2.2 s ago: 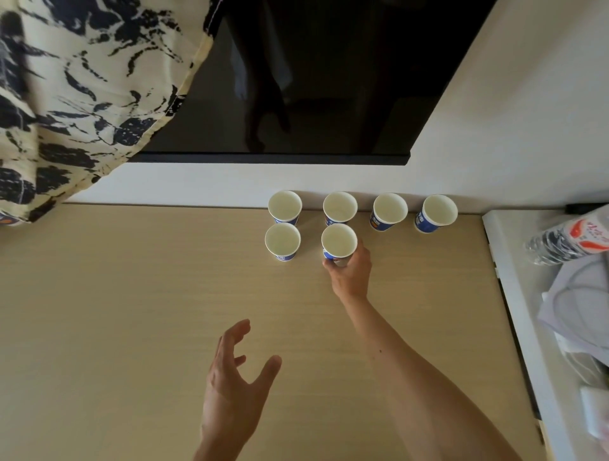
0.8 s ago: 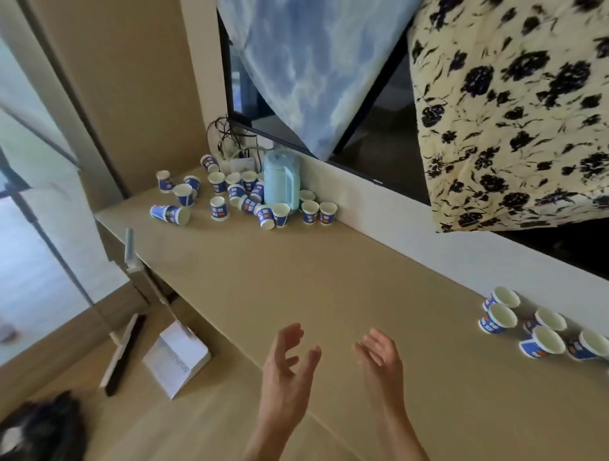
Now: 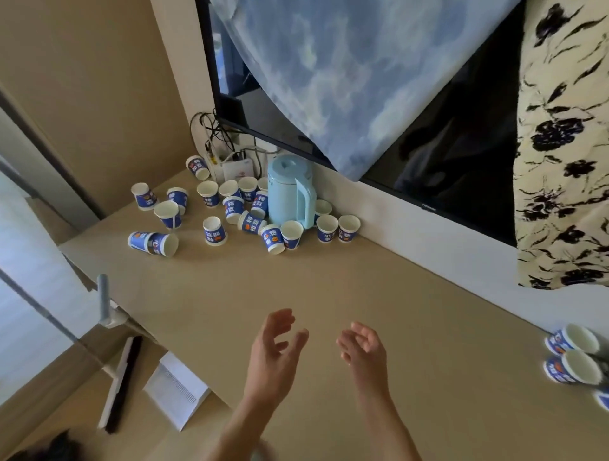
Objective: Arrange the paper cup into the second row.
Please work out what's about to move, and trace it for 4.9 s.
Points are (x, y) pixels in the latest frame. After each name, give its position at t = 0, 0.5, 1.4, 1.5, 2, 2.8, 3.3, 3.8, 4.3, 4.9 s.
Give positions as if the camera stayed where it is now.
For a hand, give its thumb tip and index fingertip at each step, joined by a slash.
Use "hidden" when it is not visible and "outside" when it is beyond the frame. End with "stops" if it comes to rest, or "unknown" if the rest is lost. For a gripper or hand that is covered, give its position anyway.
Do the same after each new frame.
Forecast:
blue and white paper cup: (326, 228) (326, 228) (326, 237) (321, 243) (295, 246) (276, 237) (297, 244) (356, 315) outside outside
blue and white paper cup: (348, 228) (348, 228) (348, 228) (348, 228) (348, 228) (346, 224) (347, 251) (411, 343) outside outside
left hand: (305, 328)/(295, 313) (278, 260)/(275, 250) (284, 258)/(281, 246) (293, 262)/(285, 243) (303, 251)/(294, 238) (285, 238)/(274, 227) (305, 247)/(297, 234) (371, 335)/(362, 307) outside outside
right hand: (341, 336)/(349, 325) (310, 251)/(325, 239) (332, 241)/(332, 242) (329, 246)/(329, 247) (304, 238)/(312, 229) (334, 226)/(356, 218) (336, 253)/(356, 246) (388, 336)/(429, 340) outside outside

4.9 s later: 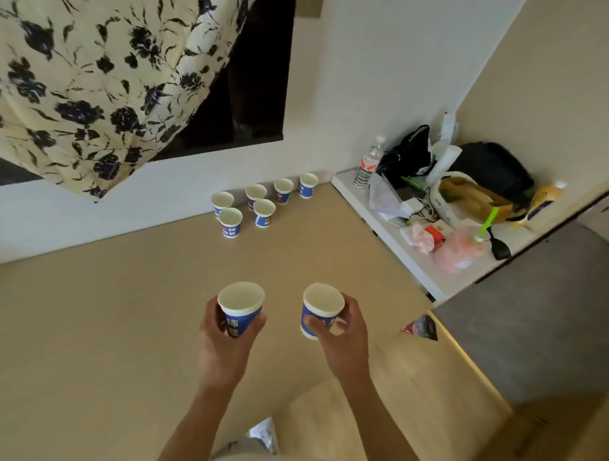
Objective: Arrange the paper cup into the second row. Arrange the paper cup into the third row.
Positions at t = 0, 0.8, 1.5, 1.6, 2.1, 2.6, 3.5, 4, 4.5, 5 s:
blue and white paper cup: (241, 307) (275, 238) (303, 224) (303, 227) (310, 227) (308, 228) (322, 200) stops
blue and white paper cup: (322, 310) (311, 230) (295, 203) stops
left hand: (263, 320)/(239, 297) (294, 250)/(269, 233) (321, 233)/(295, 226) (321, 236)/(294, 228) (329, 238)/(301, 229) (322, 241)/(300, 226) (332, 233)/(309, 225) (332, 229)/(314, 220) (328, 235)/(311, 227) (301, 254)/(280, 252)
right hand: (308, 321)/(327, 297) (304, 239)/(313, 225) (293, 214)/(297, 202) (292, 214)/(296, 202) (289, 215)/(293, 203) (306, 230)/(303, 212) (317, 213)/(322, 199) (314, 210)/(319, 198) (318, 214)/(324, 199) (303, 252)/(306, 238)

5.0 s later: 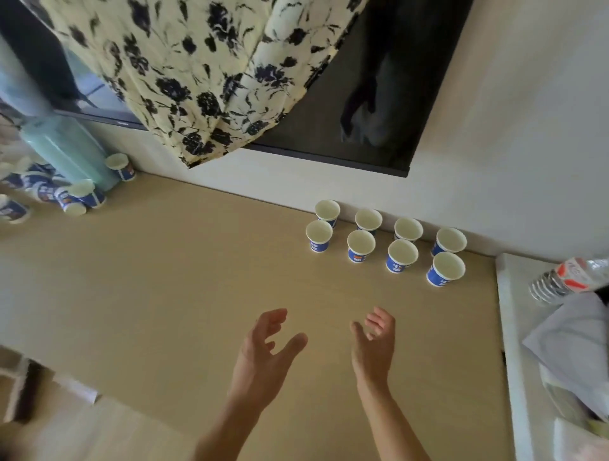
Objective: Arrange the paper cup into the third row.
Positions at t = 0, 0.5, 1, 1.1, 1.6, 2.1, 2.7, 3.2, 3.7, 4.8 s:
blue and white paper cup: hidden outside outside outside outside outside outside outside outside (29, 373)
left hand: (304, 335)/(289, 312) (68, 381)/(55, 357) outside outside outside outside outside outside outside (36, 406)/(36, 348)
right hand: (351, 324)/(370, 310) (171, 334)/(187, 311) (17, 359)/(30, 336) (7, 343)/(19, 324) outside outside outside outside outside outside

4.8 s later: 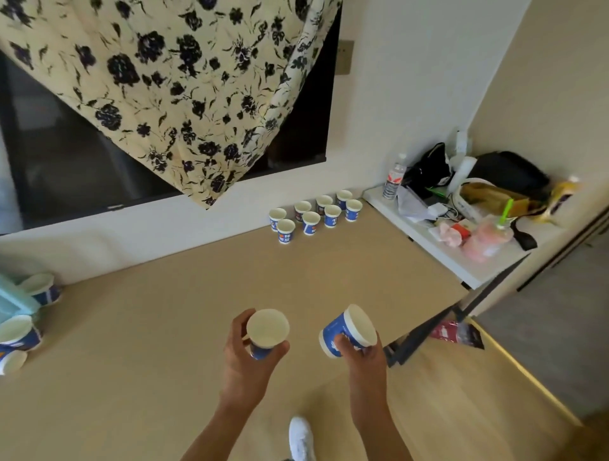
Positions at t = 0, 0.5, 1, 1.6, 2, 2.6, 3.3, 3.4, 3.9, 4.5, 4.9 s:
blue and white paper cup: (348, 332) (379, 262) (326, 240) (296, 242) stops
blue and white paper cup: (266, 333) (309, 258) (293, 248) (306, 236) (300, 241) (310, 237) (323, 234) stops
left hand: (285, 348)/(259, 316) (324, 264)/(303, 248) (308, 250)/(285, 240) (320, 236)/(297, 232) (314, 242)/(292, 235) (322, 240)/(303, 231) (337, 244)/(312, 237) (334, 247)/(312, 240) (335, 246)/(314, 245) (322, 258)/(304, 258) (278, 314)/(260, 317)
right hand: (332, 339)/(348, 322) (371, 268)/(381, 257) (322, 250)/(326, 236) (296, 252)/(297, 240) (294, 254)/(294, 240) (322, 254)/(316, 237) (323, 244)/(325, 232) (321, 245)/(323, 234) (320, 245)/(321, 233) (324, 264)/(324, 252) (275, 298)/(272, 285)

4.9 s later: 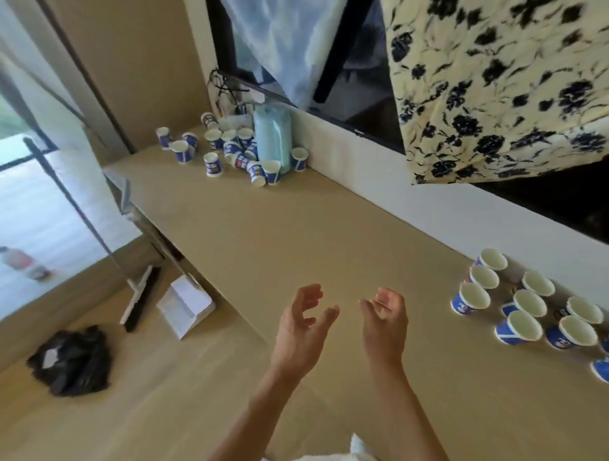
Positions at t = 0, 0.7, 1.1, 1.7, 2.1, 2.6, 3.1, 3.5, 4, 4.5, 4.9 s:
blue and white paper cup: (213, 164) (213, 164) (213, 164) (213, 164) (216, 163) (226, 162) (245, 182) (247, 203) (245, 207) (267, 231) (320, 329)
blue and white paper cup: (256, 173) (256, 173) (256, 173) (256, 173) (256, 173) (256, 173) (256, 173) (261, 176) (232, 180) (246, 199) (287, 272)
left hand: (334, 304)/(324, 288) (223, 248)/(219, 238) (215, 195)/(210, 188) (216, 162)/(211, 155) (216, 169)/(219, 155) (219, 161)/(219, 164) (237, 161)/(239, 166) (256, 172)/(255, 173) (236, 173)/(226, 179) (249, 208)/(248, 181) (283, 288)/(296, 263)
right hand: (363, 299)/(377, 289) (273, 247)/(286, 239) (254, 204)/(263, 200) (246, 200)/(253, 195) (227, 202)/(234, 196) (222, 173)/(231, 181) (245, 176)/(251, 183) (249, 201)/(254, 203) (246, 204)/(251, 206) (263, 221)/(278, 235) (317, 319)/(339, 334)

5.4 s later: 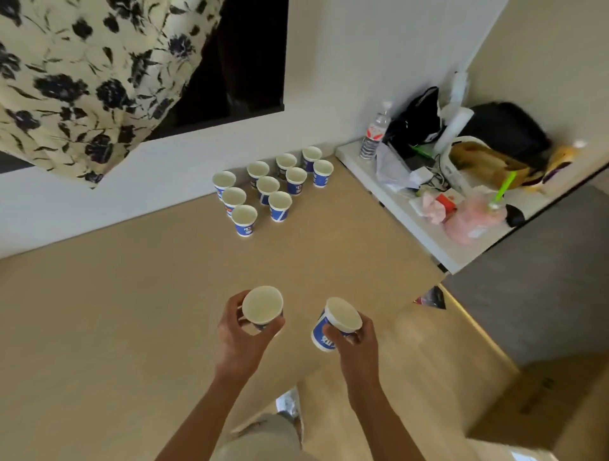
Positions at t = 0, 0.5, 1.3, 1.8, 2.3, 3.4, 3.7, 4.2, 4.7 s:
blue and white paper cup: (336, 324) (337, 254) (315, 198) (307, 194) stops
blue and white paper cup: (263, 308) (284, 256) (319, 225) (322, 219) (334, 201) (333, 186) (332, 187) (332, 187) hidden
left hand: (280, 323)/(257, 296) (302, 262)/(273, 246) (336, 228)/(309, 217) (338, 222)/(311, 213) (348, 207)/(324, 194) (356, 212)/(322, 208) (355, 211)/(319, 210) (310, 235)/(275, 241) (220, 374)/(175, 395)
right hand: (324, 331)/(344, 313) (330, 263)/(342, 246) (312, 208)/(315, 194) (305, 205)/(307, 189) (348, 217)/(334, 196) (332, 197)/(337, 182) (333, 200)/(338, 182) (324, 231)/(323, 215) (239, 312)/(231, 287)

